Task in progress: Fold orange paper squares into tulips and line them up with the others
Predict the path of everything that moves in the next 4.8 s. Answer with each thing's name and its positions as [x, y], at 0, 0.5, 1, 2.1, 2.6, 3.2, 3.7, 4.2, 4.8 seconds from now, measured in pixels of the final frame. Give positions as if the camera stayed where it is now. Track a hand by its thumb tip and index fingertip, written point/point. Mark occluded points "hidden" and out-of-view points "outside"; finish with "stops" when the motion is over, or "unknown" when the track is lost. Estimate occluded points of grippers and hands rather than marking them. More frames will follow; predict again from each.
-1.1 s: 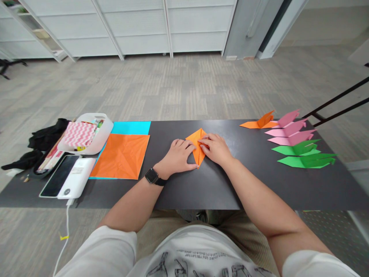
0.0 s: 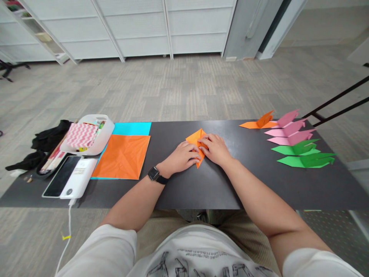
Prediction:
partly folded orange origami paper: [198, 145] [198, 145] [198, 145] [198, 145] [195, 147] [187, 136] [196, 144] stops
left hand: [200, 161]/[201, 161] [201, 165]/[199, 163] [200, 165]/[201, 163] [199, 160]/[200, 162] [189, 145]/[188, 140] [181, 137]/[176, 125] [191, 150]/[199, 146] [194, 157]/[194, 151] [190, 153]/[192, 154]
right hand: [202, 147]/[197, 142] [202, 147]/[198, 142] [201, 148]/[198, 142] [207, 145]/[203, 143] [203, 149]/[200, 145] [206, 141]/[205, 131] [211, 142]/[204, 136] [207, 152]/[197, 148] [202, 152]/[199, 151]

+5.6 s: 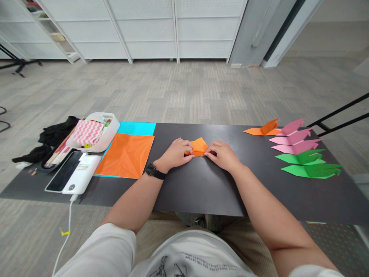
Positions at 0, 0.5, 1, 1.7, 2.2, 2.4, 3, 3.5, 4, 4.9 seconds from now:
right hand: [206, 153]/[207, 155] [206, 153]/[207, 155] [206, 153]/[208, 155] [208, 151]/[209, 151] [209, 149]/[208, 148] [204, 151]/[203, 151] [199, 154]/[200, 154] [200, 153]/[201, 154] [206, 152]/[207, 150] [212, 148]/[212, 147]

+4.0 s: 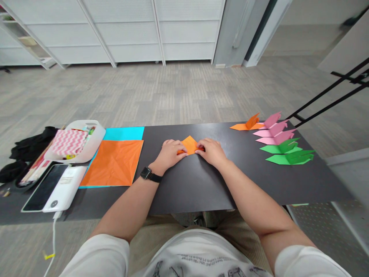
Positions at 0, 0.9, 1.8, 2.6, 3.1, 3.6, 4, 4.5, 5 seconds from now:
left hand: [187, 154]/[186, 154] [187, 154]/[186, 154] [176, 147]/[176, 142] [182, 152]/[183, 150] [183, 152]/[186, 150] [182, 154]/[190, 151] [185, 159]/[192, 156] [187, 158]/[188, 157] [188, 161]/[187, 157]
right hand: [197, 151]/[198, 149] [202, 146]/[202, 145] [196, 154]/[192, 153] [195, 154]/[188, 151] [204, 150]/[193, 144] [200, 148]/[193, 148] [198, 149]/[196, 149] stops

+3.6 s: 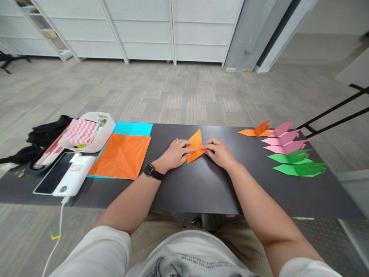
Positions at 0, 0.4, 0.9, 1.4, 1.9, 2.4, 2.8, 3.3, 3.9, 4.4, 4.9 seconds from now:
left hand: [188, 154]/[197, 152] [191, 159]/[198, 157] [192, 159]/[194, 157] [193, 162]/[193, 157] [195, 161]/[198, 154] [195, 165]/[199, 154] [195, 160]/[199, 155] [193, 157]/[199, 156] [195, 164]/[199, 155] stops
right hand: [206, 150]/[199, 149] [205, 150]/[202, 151] [204, 150]/[204, 150] [202, 150]/[202, 149] [203, 149]/[203, 147] [203, 149]/[201, 148] [201, 153]/[200, 149] [196, 161]/[199, 149] [200, 153]/[205, 139] [206, 146]/[212, 135] [203, 150]/[201, 149]

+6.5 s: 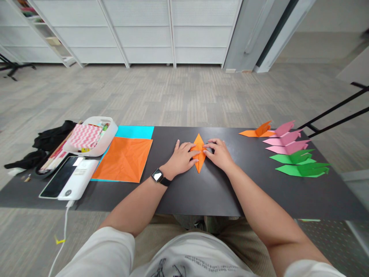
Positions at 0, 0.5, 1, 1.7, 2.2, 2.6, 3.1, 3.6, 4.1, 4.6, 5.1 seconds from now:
left hand: [197, 160]/[201, 153] [196, 160]/[201, 155] [192, 154]/[196, 151] [191, 153]/[195, 154] [196, 156]/[196, 155] stops
right hand: [205, 151]/[202, 148] [205, 150]/[203, 146] [203, 153]/[201, 153] [204, 154]/[201, 154] [201, 156]/[200, 156] [202, 156]/[200, 156] [205, 155]/[205, 156] [206, 156]/[205, 155] [205, 151]/[205, 151] [203, 152]/[201, 151] [204, 153]/[208, 156]

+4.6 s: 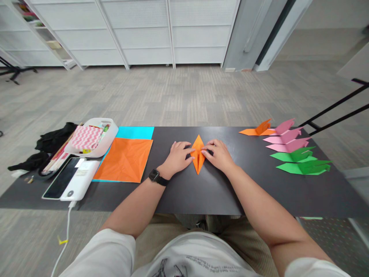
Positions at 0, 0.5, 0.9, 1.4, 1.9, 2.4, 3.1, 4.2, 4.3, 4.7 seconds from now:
partly folded orange origami paper: [198, 154] [200, 155] [198, 155] [200, 153] [200, 153] [200, 152] [199, 152] [203, 157] [204, 157] [203, 160]
left hand: [192, 157]/[195, 152] [195, 157]/[195, 151] [194, 155]/[190, 155] [191, 157]/[197, 158] [197, 165]/[197, 165] [196, 155]/[196, 156] [190, 155]/[192, 147] [195, 156]/[194, 155] [197, 157]/[198, 149] [188, 155]/[204, 151]
right hand: [203, 151]/[201, 150] [204, 152]/[208, 155] [205, 155]/[206, 155] [207, 152]/[207, 152] [206, 153]/[207, 152] [208, 146]/[205, 149] [208, 152]/[200, 149] [207, 149]/[202, 145] [208, 149]/[202, 146] [206, 150]/[200, 151]

